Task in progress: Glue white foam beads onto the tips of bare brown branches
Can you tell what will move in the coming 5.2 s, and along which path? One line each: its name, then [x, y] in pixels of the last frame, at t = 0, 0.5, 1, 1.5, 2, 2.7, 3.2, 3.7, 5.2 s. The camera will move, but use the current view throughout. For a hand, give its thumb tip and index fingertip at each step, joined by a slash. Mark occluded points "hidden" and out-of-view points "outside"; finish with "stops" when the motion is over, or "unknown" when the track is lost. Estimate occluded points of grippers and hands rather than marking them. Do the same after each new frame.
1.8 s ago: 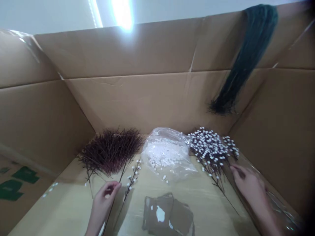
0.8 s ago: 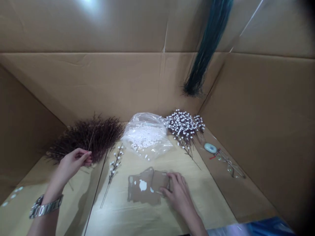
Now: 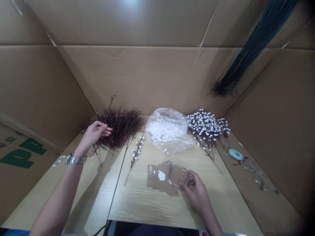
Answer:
bare brown branch: [109, 113] [144, 160] [150, 160] [151, 159] [150, 159] [162, 137] [174, 98] [166, 97] [171, 96]
small corrugated cardboard piece: [179, 176] [185, 173] [174, 170] [175, 169] [180, 166] [193, 154] [242, 122] [213, 120] [211, 115]
left hand: [111, 126]/[107, 128] [150, 191]/[147, 195] [153, 191]/[151, 196] [154, 189]/[152, 195] [153, 188]/[151, 194] [152, 165]/[156, 168] [165, 136]/[171, 144] [161, 132]/[166, 142] [165, 133]/[168, 143]
right hand: [181, 181]/[186, 172] [188, 177]/[189, 179] [177, 172]/[178, 174] [177, 171]/[177, 172] [183, 169]/[183, 169] [194, 156]/[193, 152] [239, 126]/[243, 124] [211, 125]/[217, 122] [208, 121]/[214, 121]

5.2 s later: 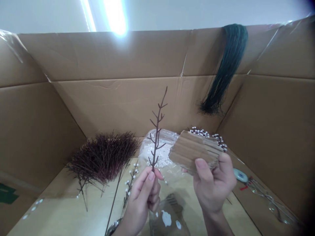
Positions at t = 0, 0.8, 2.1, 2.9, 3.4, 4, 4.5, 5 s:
bare brown branch: [157, 128] [165, 128] [174, 132] [168, 131] [170, 131] [171, 132] [170, 132] [172, 139]
small corrugated cardboard piece: [195, 153] [191, 155] [204, 159] [223, 153] [204, 150] [205, 150] [209, 149] [224, 154]
left hand: [153, 172]/[158, 182] [156, 175]/[161, 185] [159, 174]/[166, 180] [156, 175]/[163, 183] [155, 178]/[162, 187] [156, 178]/[163, 187] [156, 177]/[163, 187] [157, 177]/[165, 183]
right hand: [195, 157]/[201, 156] [189, 160]/[195, 157] [194, 164]/[213, 160] [214, 162]/[230, 167] [202, 155]/[212, 160] [201, 156]/[213, 160] [202, 157]/[216, 160] [214, 162]/[230, 166]

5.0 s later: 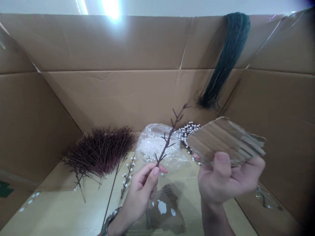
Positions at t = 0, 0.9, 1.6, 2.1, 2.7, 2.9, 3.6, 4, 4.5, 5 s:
bare brown branch: [172, 131] [176, 145] [177, 146] [178, 145] [179, 147] [178, 147] [179, 147] [184, 133] stops
small corrugated cardboard piece: [224, 143] [214, 141] [211, 141] [220, 142] [212, 141] [217, 142] [214, 140] [265, 143] [232, 138] [231, 137]
left hand: [157, 168]/[165, 173] [161, 167]/[167, 169] [162, 166]/[167, 168] [162, 167]/[167, 168] [164, 168]/[169, 169] [164, 167]/[169, 168] [164, 168]/[169, 170] [164, 169]/[171, 175] [164, 170]/[171, 177] [164, 171]/[171, 178]
right hand: [215, 151]/[230, 155] [206, 147]/[219, 146] [202, 148]/[216, 147] [208, 149]/[224, 149] [203, 148]/[220, 145] [206, 149]/[222, 146] [207, 148]/[221, 147] [249, 152]/[267, 158] [224, 146]/[241, 145] [218, 146]/[241, 145]

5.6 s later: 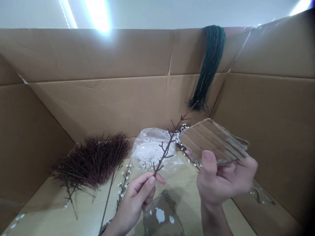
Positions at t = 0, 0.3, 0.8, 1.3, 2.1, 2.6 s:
bare brown branch: [173, 135] [173, 135] [173, 135] [171, 135] [170, 150] [171, 150]
small corrugated cardboard piece: [213, 142] [208, 143] [214, 144] [223, 147] [204, 138] [205, 138]
left hand: [153, 178]/[161, 185] [153, 178]/[162, 185] [154, 177]/[161, 184] [152, 174]/[159, 181] [154, 173]/[160, 173] [155, 173]/[160, 173]
right hand: [199, 150]/[225, 147] [197, 150]/[222, 145] [199, 151]/[225, 150] [205, 153]/[234, 155] [195, 146]/[214, 141] [198, 146]/[213, 141]

